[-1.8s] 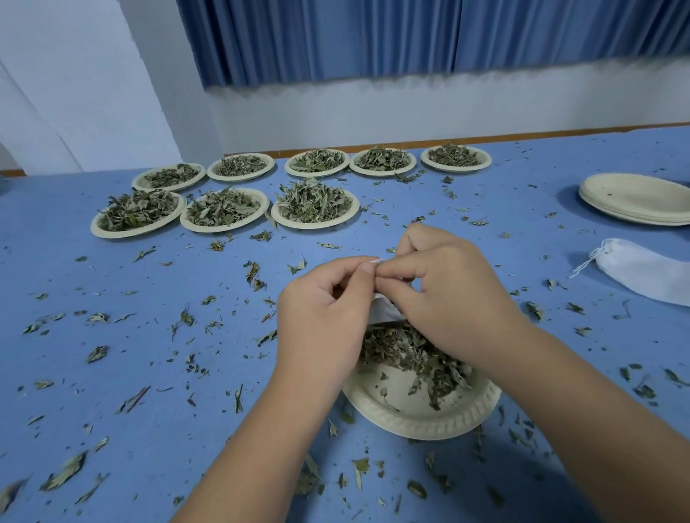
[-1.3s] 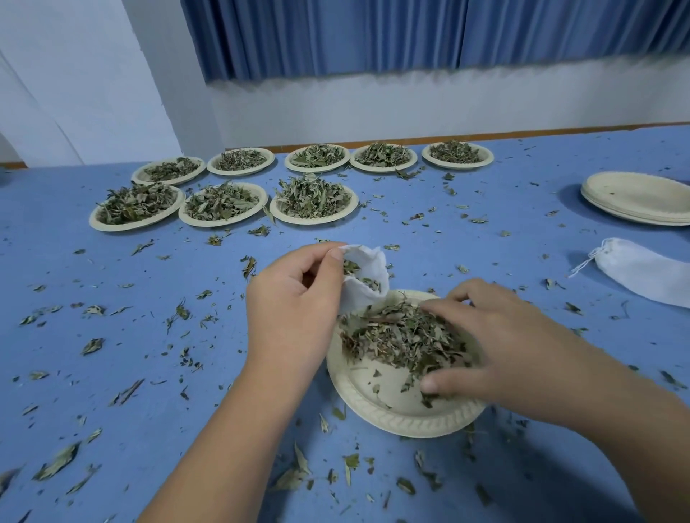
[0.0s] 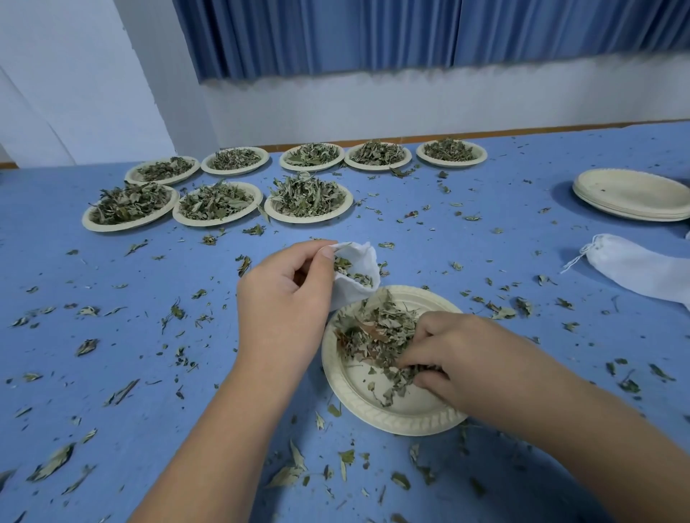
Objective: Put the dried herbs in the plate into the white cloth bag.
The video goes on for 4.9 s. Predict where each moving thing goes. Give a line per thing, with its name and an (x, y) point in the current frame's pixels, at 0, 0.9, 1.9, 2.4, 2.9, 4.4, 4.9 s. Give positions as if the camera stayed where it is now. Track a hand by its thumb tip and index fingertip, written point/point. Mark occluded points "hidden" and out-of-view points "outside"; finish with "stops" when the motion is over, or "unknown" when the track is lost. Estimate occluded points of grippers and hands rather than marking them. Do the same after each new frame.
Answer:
white cloth drawstring bag: (353, 276) (355, 274) (365, 299) (372, 302) (366, 301) (369, 297) (373, 306)
bunch of dried herbs: (386, 343) (405, 331) (387, 274) (392, 282) (376, 286) (381, 281) (377, 280)
left hand: (329, 245)/(349, 247) (327, 249)/(344, 245) (357, 258)/(380, 261) (360, 260)/(380, 265) (357, 258)/(377, 266) (358, 258)/(378, 263) (363, 262)/(384, 262)
right hand: (402, 367)/(378, 356) (423, 324)/(427, 302) (364, 278)/(361, 269) (367, 284)/(369, 280) (372, 278)/(374, 266) (370, 293)/(374, 270) (370, 294)/(363, 272)

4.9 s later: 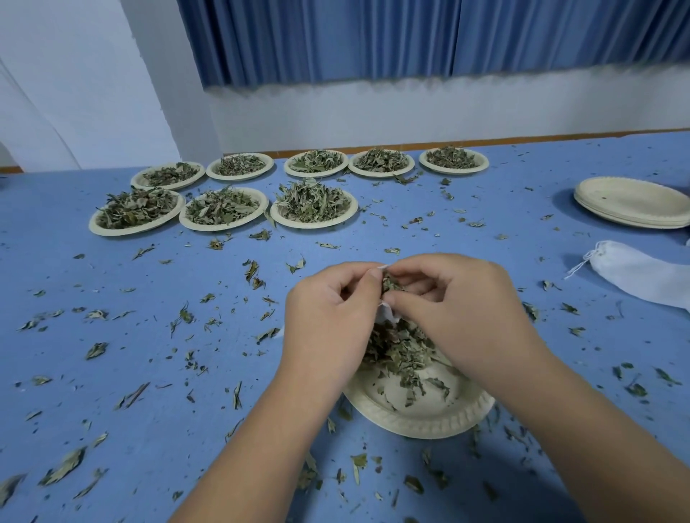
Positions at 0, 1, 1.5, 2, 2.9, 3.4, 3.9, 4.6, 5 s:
white cloth drawstring bag: (385, 311) (389, 290) (381, 290) (373, 282) (346, 274) (347, 274) (348, 272) (352, 275) (376, 291)
bunch of dried herbs: (390, 285) (401, 344) (401, 344) (401, 344) (404, 346) (393, 348) (387, 360) (429, 328) (417, 306)
left hand: (375, 266)/(397, 267) (374, 262)/(398, 260) (358, 254)/(383, 255) (346, 248)/(370, 249) (316, 238)/(340, 242) (318, 237)/(339, 239) (320, 236)/(346, 238) (326, 250)/(345, 250) (356, 270)/(364, 265)
right hand: (382, 298)/(375, 276) (375, 277)/(367, 275) (370, 278)/(373, 272) (418, 261)/(416, 273) (395, 307)/(403, 318) (379, 391)/(371, 299) (385, 364)/(365, 328) (415, 335)/(402, 313) (406, 312)/(395, 293)

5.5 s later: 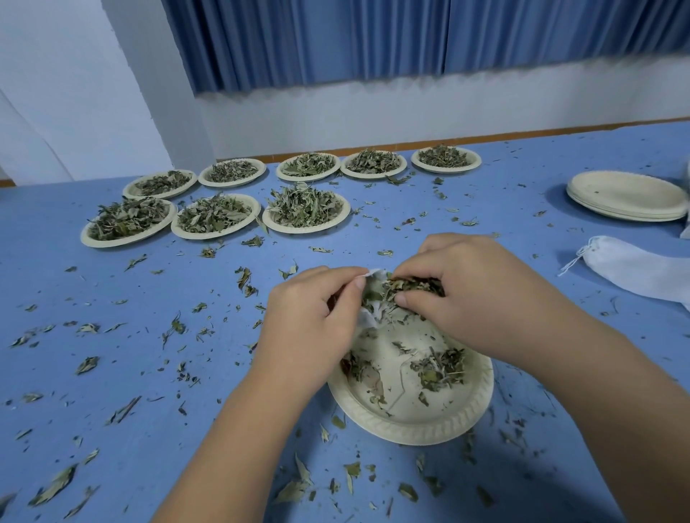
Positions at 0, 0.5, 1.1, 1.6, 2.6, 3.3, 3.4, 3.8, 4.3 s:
white cloth drawstring bag: (370, 302) (373, 308) (372, 308) (379, 313) stops
bunch of dried herbs: (408, 288) (395, 294) (400, 295) (405, 300) (400, 321) (398, 296) (399, 294) (388, 301) (401, 305)
left hand: (357, 275)/(373, 270) (374, 274)/(402, 271) (364, 273)/(385, 271) (373, 276)/(397, 274) (379, 273)/(401, 275) (368, 271)/(394, 279) (368, 271)/(391, 278) (364, 268)/(388, 276) (372, 271)/(397, 280)
right hand: (385, 290)/(376, 280) (375, 286)/(373, 287) (377, 296)/(364, 287) (385, 297)/(381, 301) (381, 285)/(379, 286) (380, 305)/(385, 278) (377, 304)/(392, 275) (383, 302)/(372, 292) (381, 302)/(377, 299)

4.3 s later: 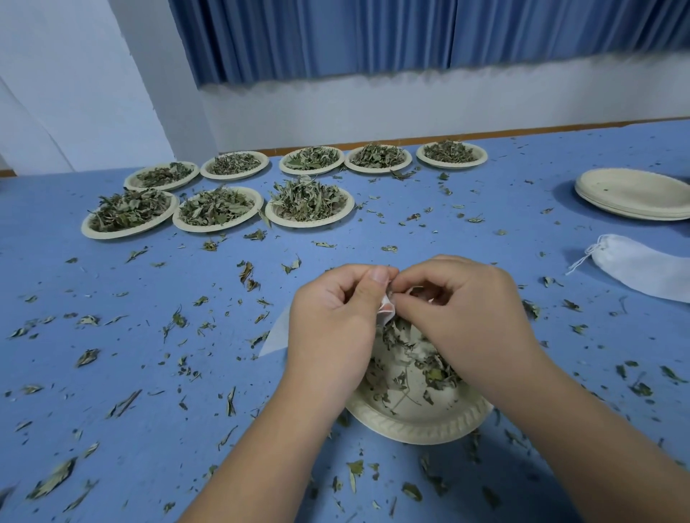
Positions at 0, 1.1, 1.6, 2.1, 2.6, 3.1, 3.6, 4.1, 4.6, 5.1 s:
white cloth drawstring bag: (385, 307) (384, 294) (385, 285) (364, 293) (383, 289) (372, 297) (385, 290) (373, 280) (374, 279) (354, 275)
bunch of dried herbs: (408, 302) (397, 313) (425, 361) (383, 283) (387, 279) (378, 280) (422, 365) stops
left hand: (379, 267)/(404, 276) (375, 254)/(399, 264) (381, 275)/(388, 261) (352, 255)/(367, 255) (372, 264)/(391, 257) (360, 262)/(382, 259) (372, 264)/(400, 259) (349, 253)/(373, 246) (349, 254)/(373, 253) (326, 245)/(347, 250)
right hand: (386, 298)/(383, 295) (378, 295)/(367, 274) (365, 283)/(367, 280) (372, 325)/(392, 240) (384, 289)/(376, 281) (378, 285)/(371, 268) (377, 289)/(363, 286) (374, 271)/(364, 270) (365, 273)/(360, 271) (448, 395)/(406, 337)

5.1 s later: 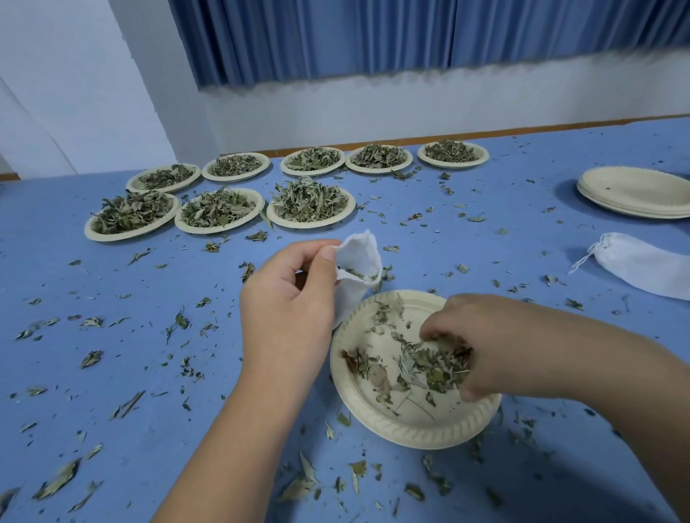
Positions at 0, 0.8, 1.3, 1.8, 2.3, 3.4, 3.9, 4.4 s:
white cloth drawstring bag: (356, 275) (353, 275) (346, 273) (347, 274) (349, 273) (344, 273) (342, 270) (351, 269)
bunch of dried herbs: (429, 366) (381, 368) (378, 367) (377, 365) (384, 384) (369, 386) (376, 391) (425, 286)
left hand: (327, 245)/(348, 250) (324, 244)/(344, 251) (320, 243)/(340, 250) (320, 242)/(341, 250) (323, 244)/(343, 252) (317, 243)/(338, 250) (312, 243)/(334, 249) (322, 249)/(336, 242)
right hand: (450, 395)/(408, 337) (396, 366)/(363, 308) (354, 376)/(363, 298) (357, 393)/(349, 321) (358, 392)/(343, 374) (354, 395)/(353, 369) (356, 381)/(367, 392) (403, 288)/(411, 312)

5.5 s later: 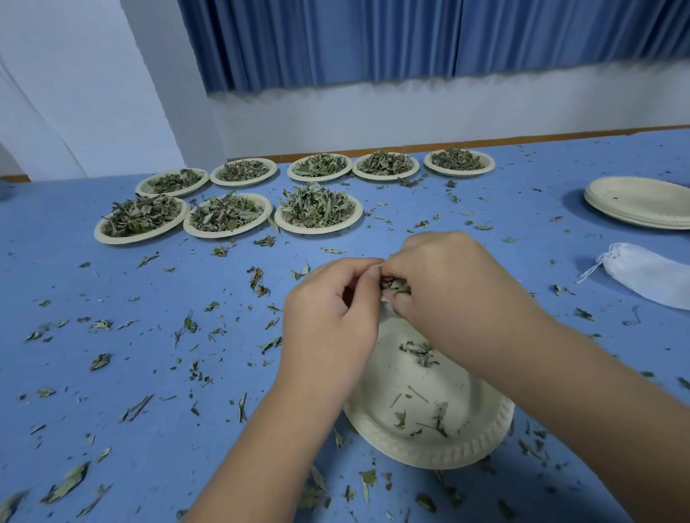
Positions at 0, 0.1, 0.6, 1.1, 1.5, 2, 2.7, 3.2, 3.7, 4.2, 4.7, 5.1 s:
white cloth drawstring bag: (385, 300) (383, 304) (385, 306) (385, 307) (385, 304) (378, 289) (392, 302) (402, 299) (391, 288) (398, 301) (369, 283) (371, 288)
bunch of dried herbs: (396, 285) (397, 288) (396, 282) (385, 284) (391, 291) (384, 281) (394, 286) (389, 284) (384, 283) (371, 278) (359, 274) (363, 279)
left hand: (375, 266)/(397, 266) (370, 266)/(395, 265) (371, 266)/(396, 266) (371, 268)/(395, 267) (369, 262)/(391, 264) (354, 257)/(375, 255) (376, 269)/(397, 268) (379, 268)/(406, 269) (362, 260)/(389, 262) (386, 269)/(412, 273) (339, 251)/(360, 256) (342, 254)/(366, 260)
right hand: (384, 281)/(381, 282) (372, 295)/(376, 291) (378, 299)/(379, 277) (384, 281)/(379, 292) (383, 283)/(385, 280) (437, 260)/(419, 260) (388, 288)/(402, 274) (376, 293)/(375, 284) (378, 278)/(371, 275) (389, 293)/(392, 290) (418, 329)/(405, 320) (417, 406)/(391, 380)

